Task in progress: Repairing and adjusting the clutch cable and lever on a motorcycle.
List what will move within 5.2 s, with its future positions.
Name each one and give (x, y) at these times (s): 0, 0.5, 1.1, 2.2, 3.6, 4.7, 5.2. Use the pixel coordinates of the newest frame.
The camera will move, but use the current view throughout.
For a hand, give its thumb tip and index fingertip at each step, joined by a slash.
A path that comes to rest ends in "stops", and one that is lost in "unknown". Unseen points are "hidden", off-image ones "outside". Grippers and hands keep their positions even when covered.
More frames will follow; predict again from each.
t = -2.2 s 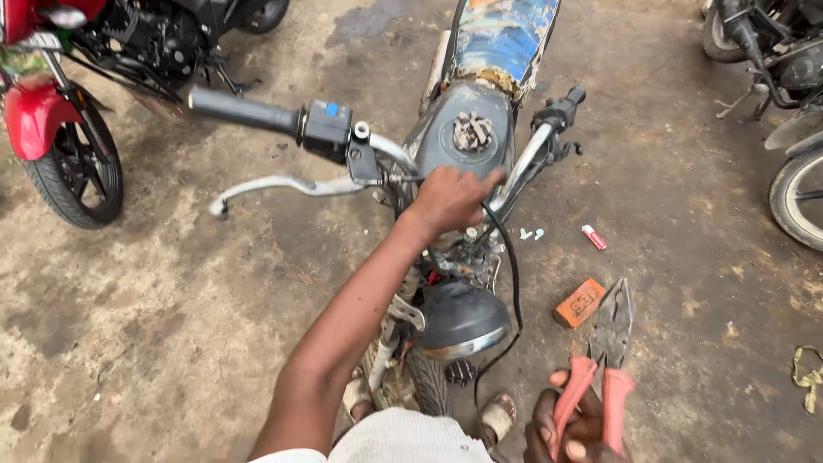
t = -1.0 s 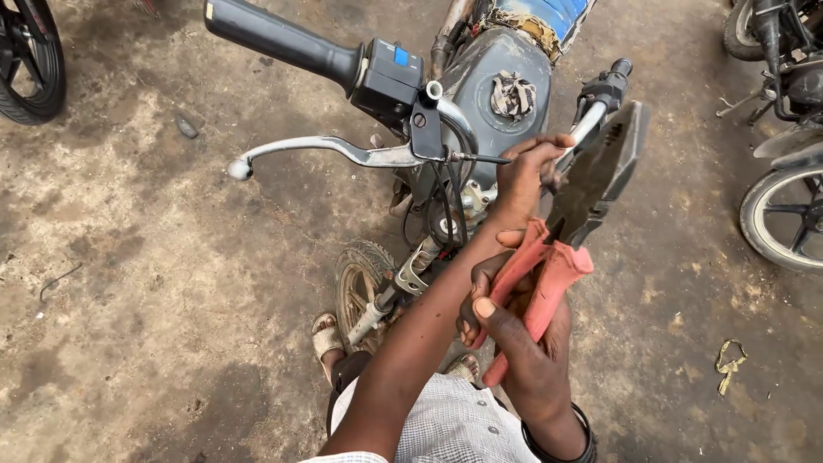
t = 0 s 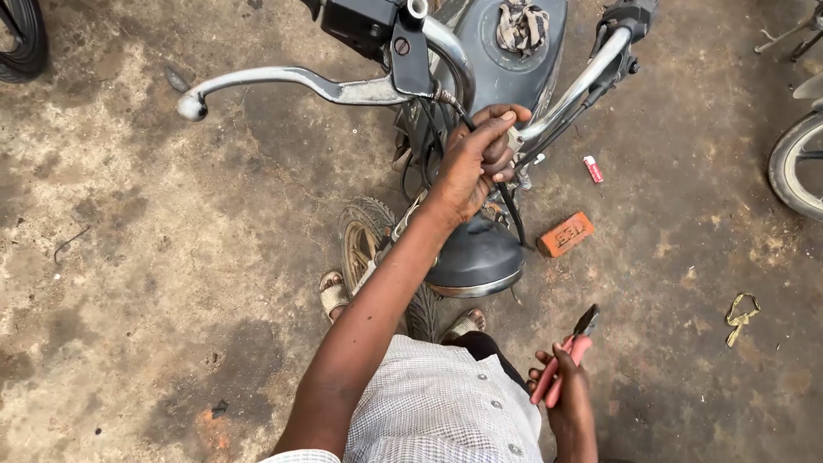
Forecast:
red-handled pliers: (570, 350) (568, 334) (604, 352) stops
black clutch cable: (509, 203) (455, 178) (497, 234) (424, 285) (534, 228) (512, 148) (501, 166)
left hand: (507, 116)/(526, 117) (505, 194)/(514, 190) (533, 243)/(544, 237) (401, 160)/(418, 118) unknown
right hand: (556, 345)/(555, 342) (583, 340)/(584, 340) (512, 408)/(510, 419) (432, 299)/(407, 318) (523, 246)/(536, 247) (373, 59)/(391, 31) (379, 85)/(375, 56)

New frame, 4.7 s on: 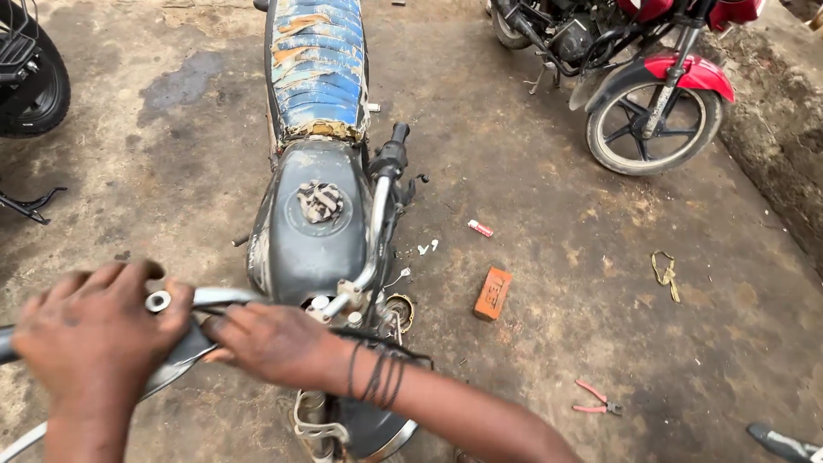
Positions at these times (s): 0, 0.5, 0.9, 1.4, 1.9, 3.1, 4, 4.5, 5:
black clutch cable: (366, 338) (378, 334) (384, 336) (418, 325) (357, 383) (372, 413) (399, 343) (405, 350) (405, 347)
left hand: (182, 287)/(148, 287) (135, 327)/(112, 328) (128, 328)/(108, 326) (144, 332)/(140, 332) (239, 458)/(224, 452) (230, 423)/(226, 403) (239, 375)/(186, 407) unknown
right hand: (215, 367)/(220, 332) (236, 367)/(221, 347) (235, 379)/(214, 358) (251, 384)/(227, 353) (216, 402)/(221, 395) (237, 425)/(236, 416) (278, 392)/(263, 374) (292, 396)/(275, 386) (292, 398)/(270, 381)

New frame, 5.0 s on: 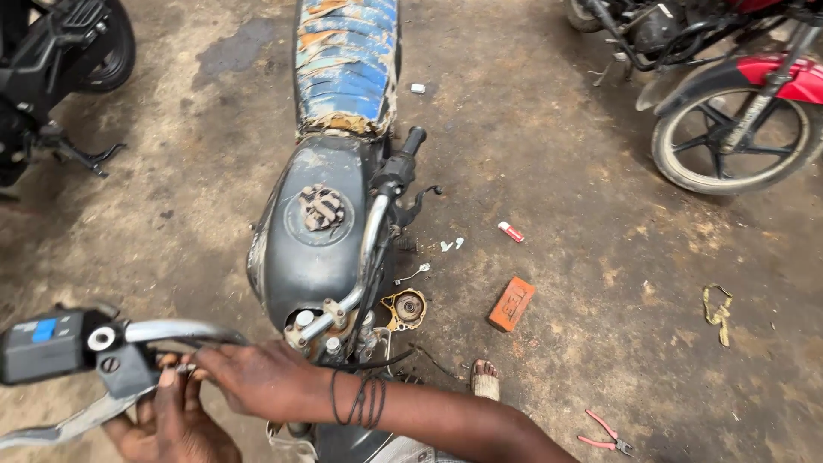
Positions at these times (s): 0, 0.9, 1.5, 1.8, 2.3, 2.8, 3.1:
black clutch cable: (360, 365) (155, 390) (162, 399) (166, 385) (173, 380) (144, 403) (164, 379)
left hand: (170, 378)/(114, 379) (173, 403)/(129, 388) (178, 401)/(136, 385) (170, 399)/(141, 386) (160, 395)/(168, 369) (139, 425)/(161, 390) (162, 396)/(149, 386)
right hand: (218, 385)/(204, 362) (145, 415)/(140, 373) (147, 401)/(127, 352) (168, 400)/(152, 376) (173, 384)/(158, 368) (171, 405)/(140, 391) (199, 373)/(160, 359)

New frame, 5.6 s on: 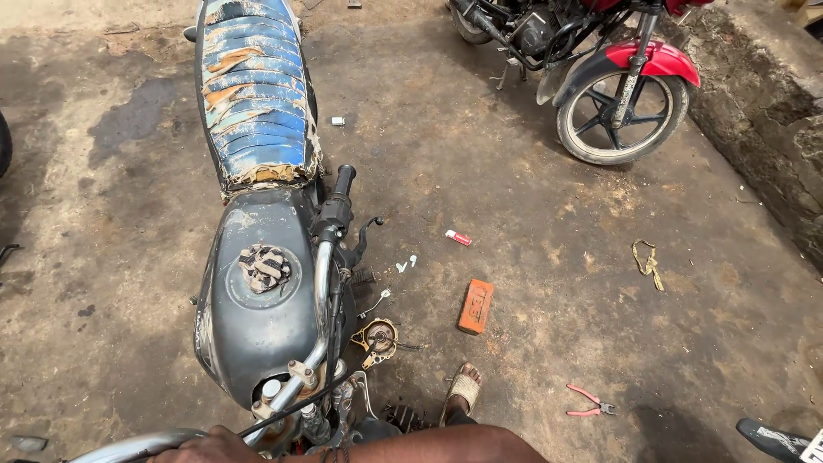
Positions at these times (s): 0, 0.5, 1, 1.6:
black clutch cable: hidden (299, 409) (293, 411) (303, 379)

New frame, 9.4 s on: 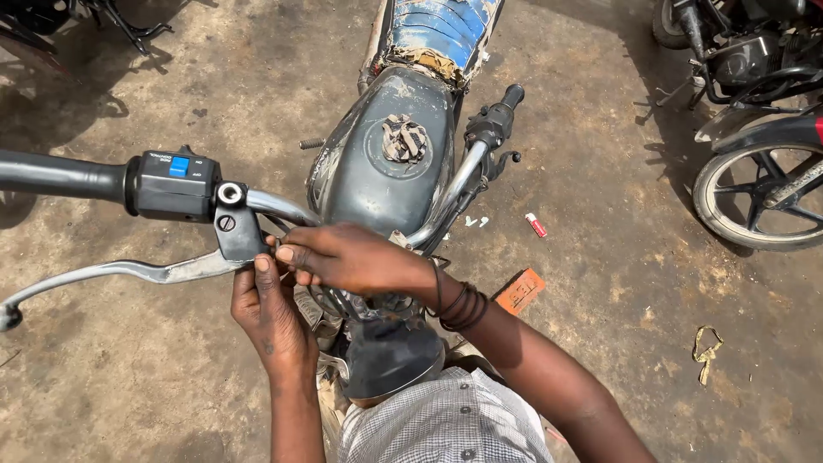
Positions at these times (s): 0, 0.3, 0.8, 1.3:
black clutch cable: (431, 258) (276, 248) (395, 265) (386, 308)
left hand: (265, 257)/(275, 244) (265, 257)/(278, 232) (282, 263)/(282, 241) (277, 261)/(277, 245)
right hand: (294, 259)/(283, 240) (277, 247)/(282, 269) (289, 254)/(286, 231) (282, 261)/(294, 265)

